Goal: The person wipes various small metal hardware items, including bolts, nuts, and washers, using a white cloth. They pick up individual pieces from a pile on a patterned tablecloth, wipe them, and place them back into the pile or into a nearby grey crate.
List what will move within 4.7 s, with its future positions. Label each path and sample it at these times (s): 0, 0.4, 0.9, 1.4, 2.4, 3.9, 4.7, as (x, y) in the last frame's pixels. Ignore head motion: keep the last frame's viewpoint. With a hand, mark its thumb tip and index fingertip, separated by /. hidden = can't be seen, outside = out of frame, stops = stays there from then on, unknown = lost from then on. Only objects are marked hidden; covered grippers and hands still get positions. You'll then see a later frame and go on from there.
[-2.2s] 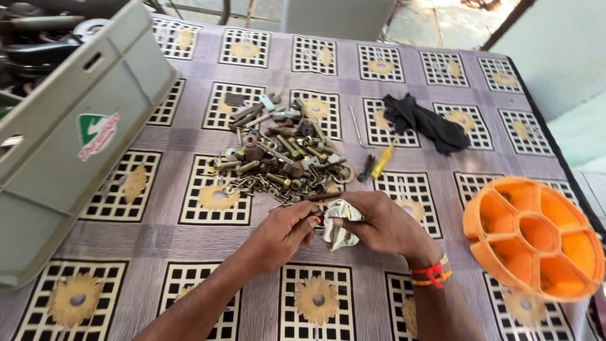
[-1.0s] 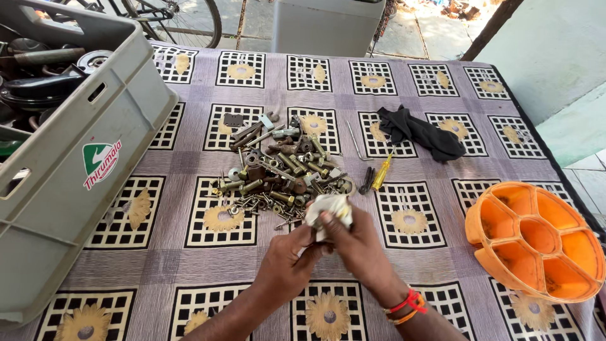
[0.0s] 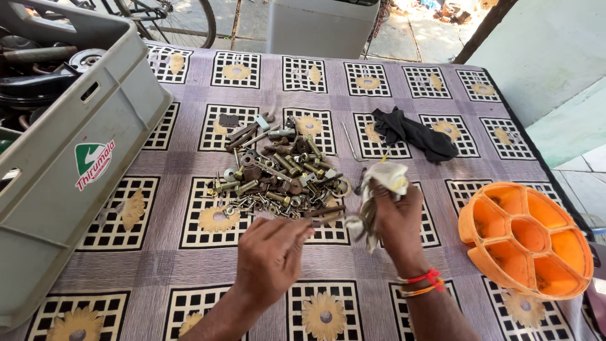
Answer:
white cloth: (381, 189) (332, 221) (332, 209) (362, 200) (358, 207) (366, 199) (341, 214)
thin dark metal tool: (316, 224) (305, 221) (304, 223) (289, 234) (85, 91) hidden hidden
left hand: (306, 230)/(305, 226) (301, 229)/(305, 224) (303, 231)/(309, 248) (298, 229)/(305, 242) (67, 102)/(63, 91) (268, 198)/(262, 190) (267, 169)/(274, 155)
right hand: (373, 182)/(365, 180) (341, 225)/(324, 198) (329, 211)/(326, 203) (356, 210)/(344, 189) (359, 209)/(352, 187) (357, 206)/(365, 190) (349, 218)/(333, 200)

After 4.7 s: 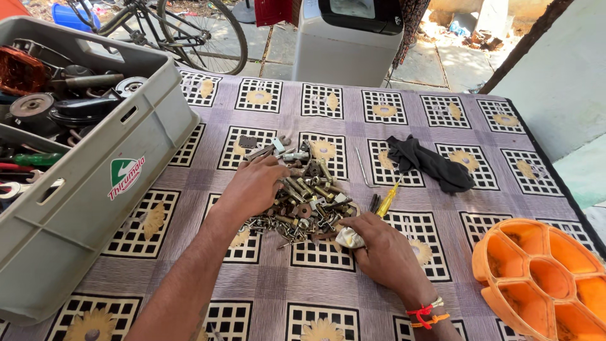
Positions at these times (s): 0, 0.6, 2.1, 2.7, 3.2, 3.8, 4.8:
white cloth: (349, 238) (356, 224) (346, 244) (346, 261) (347, 255) stops
silver metal strip with holes: hidden (319, 205) (325, 230) (312, 228) (324, 243) stops
left hand: (281, 188)/(288, 175) (298, 216)/(307, 220) (312, 245)/(317, 233) (302, 235)/(303, 225) (319, 253)/(326, 240) (317, 248)/(324, 233) (317, 248)/(323, 233)
right hand: (357, 242)/(342, 223) (361, 237)/(357, 205) (331, 253)/(335, 250) (331, 235)/(328, 219) (330, 233)/(334, 217) (334, 236)/(330, 213) (340, 244)/(328, 229)

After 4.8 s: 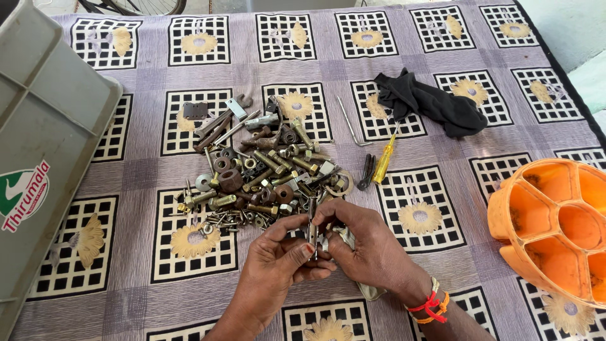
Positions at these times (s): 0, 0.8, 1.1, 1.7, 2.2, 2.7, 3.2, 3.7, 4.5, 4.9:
white cloth: (345, 246) (341, 248) (339, 247) (352, 254) (344, 267) (346, 265) (350, 260) (305, 238) (336, 240) (338, 242)
silver metal strip with holes: (313, 233) (314, 234) (310, 231) (313, 226) (312, 225) (314, 226) (317, 228) (317, 231) (316, 237) (312, 246)
left hand: (308, 243)/(312, 220) (310, 247)/(317, 223) (308, 247)/(318, 226) (305, 252)/(317, 229) (303, 252)/(308, 224) (306, 248)/(314, 220) (305, 245)/(319, 228) (314, 250)/(319, 228) (320, 257)/(323, 225) (306, 246)/(316, 214)
right hand: (336, 238)/(319, 222) (337, 243)/(322, 229) (334, 243)/(318, 229) (332, 225)/(329, 217) (317, 240)/(318, 235) (317, 239)/(314, 233) (325, 229)/(317, 220) (304, 253)/(293, 243) (326, 216)/(312, 212) (321, 224)/(315, 204)

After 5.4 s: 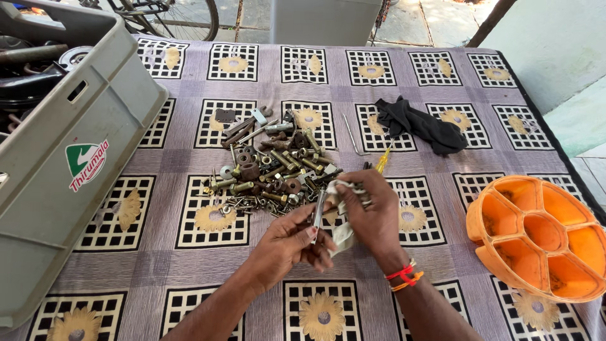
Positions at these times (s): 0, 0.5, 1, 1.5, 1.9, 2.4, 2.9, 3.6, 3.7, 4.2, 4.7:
white cloth: (343, 210) (311, 239) (313, 238) (339, 220) (348, 220) (346, 221) (350, 222) stops
silver metal strip with holes: (318, 214) (286, 197) (31, 37) hidden hidden hidden hidden hidden hidden hidden hidden
rusty round bushing: (249, 171) (249, 171) (249, 171) (249, 171) hidden hidden hidden hidden hidden (200, 179) hidden
left hand: (311, 228)/(327, 204) (284, 206)/(293, 196) outside/(5, 10) (174, 93)/(178, 84) (235, 176)/(245, 164) (237, 175)/(236, 181) (270, 172)/(268, 168) (262, 184)/(263, 175) (257, 188)/(260, 179) (212, 172)/(212, 168) (236, 131)/(232, 128)
right hand: (340, 188)/(340, 181) (305, 247)/(299, 229) (310, 248)/(306, 232) (332, 225)/(334, 212) (336, 222)/(343, 213) stops

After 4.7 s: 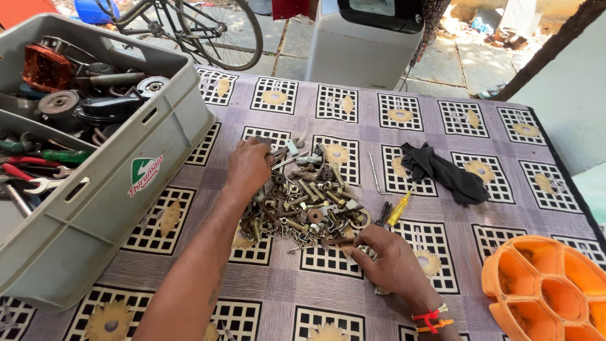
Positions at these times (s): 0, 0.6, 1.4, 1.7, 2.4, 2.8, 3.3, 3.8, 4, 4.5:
white cloth: (369, 256) (371, 255) (347, 231) (343, 226) (366, 236) (370, 246) (359, 263) (337, 265) (332, 264) (339, 265)
rusty open-ended wrench: (282, 151) hidden hidden hidden (351, 259) (342, 239) (339, 256) (313, 243) (302, 245) (301, 230)
left hand: (271, 158)/(267, 155) (273, 197)/(276, 193) (333, 254)/(339, 234) (329, 259)/(336, 241) (344, 281)/(354, 260) (335, 266)/(348, 249) (338, 269)/(340, 275) (308, 233)/(316, 236) (286, 216)/(295, 221) (312, 237)/(320, 240)
right hand: (351, 251)/(359, 247) (352, 252)/(361, 246) (356, 247)/(352, 224) (336, 246)/(329, 226) (359, 230)/(359, 217) (386, 215)/(354, 215) (343, 248)/(338, 241) (320, 266)/(319, 246) (314, 272)/(318, 251) (322, 265)/(321, 255)

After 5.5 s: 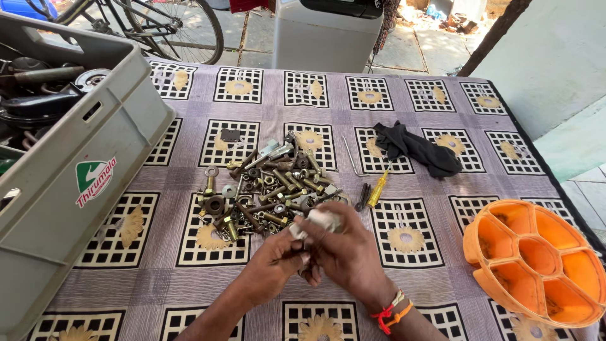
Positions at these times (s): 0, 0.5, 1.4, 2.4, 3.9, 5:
white cloth: (318, 223) (333, 244) (302, 235) (314, 250) (315, 257) (310, 234)
rusty open-ended wrench: (306, 252) (312, 237) hidden (208, 193) hidden hidden
left hand: (309, 255)/(319, 249) (309, 251)/(323, 247) (309, 252)/(315, 245) (175, 173)/(199, 165) (261, 160)/(269, 153) (311, 275)/(312, 254)
right hand: (312, 238)/(299, 218) (318, 218)/(313, 211) (311, 239)/(309, 230) (296, 256)/(300, 244) (306, 267)/(311, 246) (306, 237)/(311, 231)

